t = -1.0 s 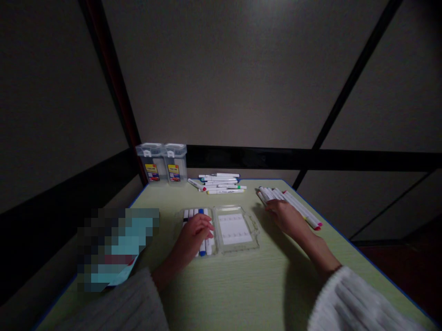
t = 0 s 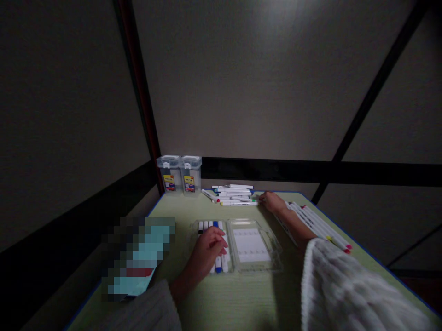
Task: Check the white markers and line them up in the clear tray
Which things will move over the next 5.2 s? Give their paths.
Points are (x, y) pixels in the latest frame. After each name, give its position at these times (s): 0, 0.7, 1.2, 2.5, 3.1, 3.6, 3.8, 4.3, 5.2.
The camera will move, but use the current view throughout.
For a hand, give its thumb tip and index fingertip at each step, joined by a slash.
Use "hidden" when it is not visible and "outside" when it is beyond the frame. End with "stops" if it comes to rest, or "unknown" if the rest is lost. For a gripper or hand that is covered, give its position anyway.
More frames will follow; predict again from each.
white marker with green band: (246, 200) (243, 219) (242, 239) (240, 235) (232, 232) (229, 236) (228, 236) (228, 241) (229, 245)
left hand: (223, 244)/(223, 237) (220, 226)/(218, 227) (223, 236)/(223, 244) (224, 234)/(223, 244) (229, 246)/(228, 238) (232, 258)/(231, 235) (232, 262)/(231, 240) (235, 265)/(233, 255) (223, 256)/(235, 260)
right hand: (263, 203)/(259, 203) (267, 209)/(268, 212) (258, 222)/(266, 235) (258, 225)/(260, 231) (241, 212)/(241, 207) (230, 216)/(232, 212) (226, 222)/(226, 213) (227, 228)/(220, 221) (235, 228)/(221, 231)

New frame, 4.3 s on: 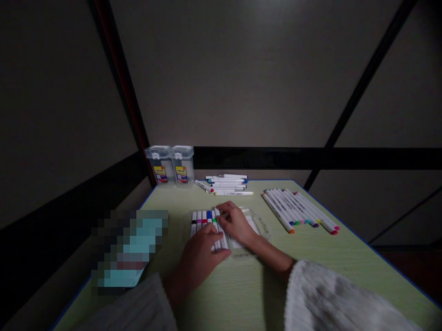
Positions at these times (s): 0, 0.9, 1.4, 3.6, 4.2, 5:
left hand: (228, 253)/(226, 242) (216, 244)/(228, 247) (224, 261)/(225, 242) unknown
right hand: (220, 218)/(214, 211) (228, 217)/(214, 220) (230, 219)/(216, 217) (259, 197)/(252, 193) (258, 197)/(251, 192) (253, 184)/(252, 185)

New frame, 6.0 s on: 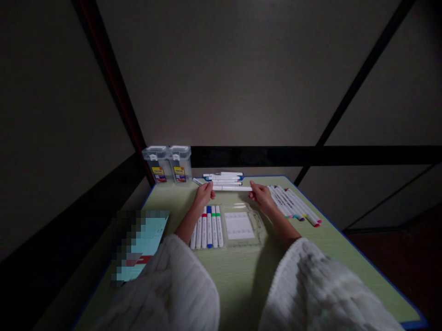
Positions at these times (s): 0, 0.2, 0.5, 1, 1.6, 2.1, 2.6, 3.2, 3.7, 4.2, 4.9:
white marker with yellow end: (232, 188) (231, 189) (230, 192) (229, 199) (227, 203) (228, 210) (228, 218) (228, 223) stops
left hand: (214, 181)/(214, 191) (211, 181)/(212, 192) (210, 182)/(210, 192) (211, 183)/(211, 191) (213, 186)/(214, 192) (219, 191)/(220, 193) (225, 198)/(223, 198) (226, 204)/(225, 200) stops
right hand: (251, 181)/(251, 194) (249, 183)/(249, 194) (247, 188)/(248, 198) (244, 202)/(246, 207) (238, 220)/(234, 215) (235, 229)/(229, 213) (230, 240)/(225, 224) (227, 250)/(223, 228) stops

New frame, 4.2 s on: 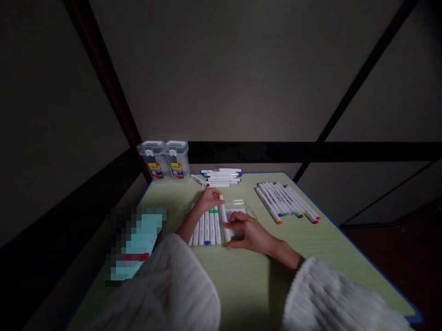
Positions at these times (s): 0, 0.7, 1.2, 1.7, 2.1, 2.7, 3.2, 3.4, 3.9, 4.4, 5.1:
white marker with yellow end: (225, 221) (225, 220) (224, 219) (224, 219) (224, 218) (225, 215) (231, 211) (236, 208) (248, 197) (280, 197) (280, 197)
left hand: (226, 205)/(221, 196) (225, 204)/(221, 197) (226, 205)/(221, 196) (227, 204)/(221, 196) (228, 203)/(221, 194) (229, 198)/(223, 191) (227, 194)/(223, 185) (230, 193)/(224, 183) (228, 191)/(223, 184) (222, 189)/(219, 187) (222, 189)/(219, 187)
right hand: (227, 250)/(222, 227) (226, 248)/(222, 226) (226, 246)/(223, 229) (226, 246)/(220, 228) (226, 244)/(220, 227) (225, 242)/(220, 224) (232, 222)/(228, 205) (235, 215)/(235, 207) (250, 204)/(253, 207) (278, 200)/(280, 200) (279, 201)/(281, 202)

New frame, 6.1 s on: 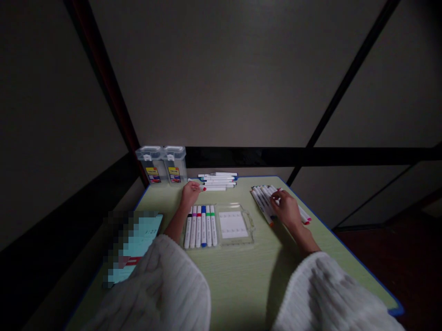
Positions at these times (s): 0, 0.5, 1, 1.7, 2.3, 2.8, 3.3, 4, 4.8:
white marker with red end: (197, 185) (196, 184) (196, 185) (205, 179) (235, 182) (250, 196) (256, 196) (241, 211) (230, 217)
left hand: (202, 189)/(200, 186) (203, 197)/(210, 187) (203, 196)/(210, 189) (208, 185)/(213, 185) (226, 188)/(229, 185) (240, 211)/(241, 207) (245, 217)/(248, 212) (237, 193)/(237, 189) (234, 201)/(228, 197)
right hand: (272, 199)/(270, 199) (260, 204)/(257, 205) (260, 205)/(256, 206) (259, 205)/(256, 207) (249, 204)/(248, 207) (250, 200)/(248, 201) (252, 198)/(250, 201) (241, 209)/(234, 213) (231, 225)/(231, 215)

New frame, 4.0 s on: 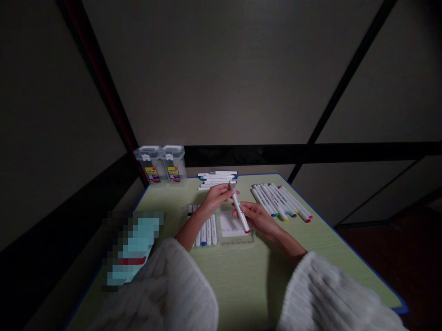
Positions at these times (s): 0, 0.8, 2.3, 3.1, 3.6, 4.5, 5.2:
white marker with red end: (239, 210) (228, 217) (221, 222) stops
left hand: (236, 192)/(237, 187) (233, 199)/(227, 196) (222, 205)/(220, 198) (221, 207)/(216, 203) (223, 208)/(217, 208) (223, 208)/(216, 208) (223, 200)/(216, 207)
right hand: (240, 207)/(233, 212) (230, 224)/(230, 214) (232, 228)/(227, 231) (233, 229)/(219, 221) (232, 228)/(218, 225) (228, 227)/(218, 224) (223, 231)/(218, 227)

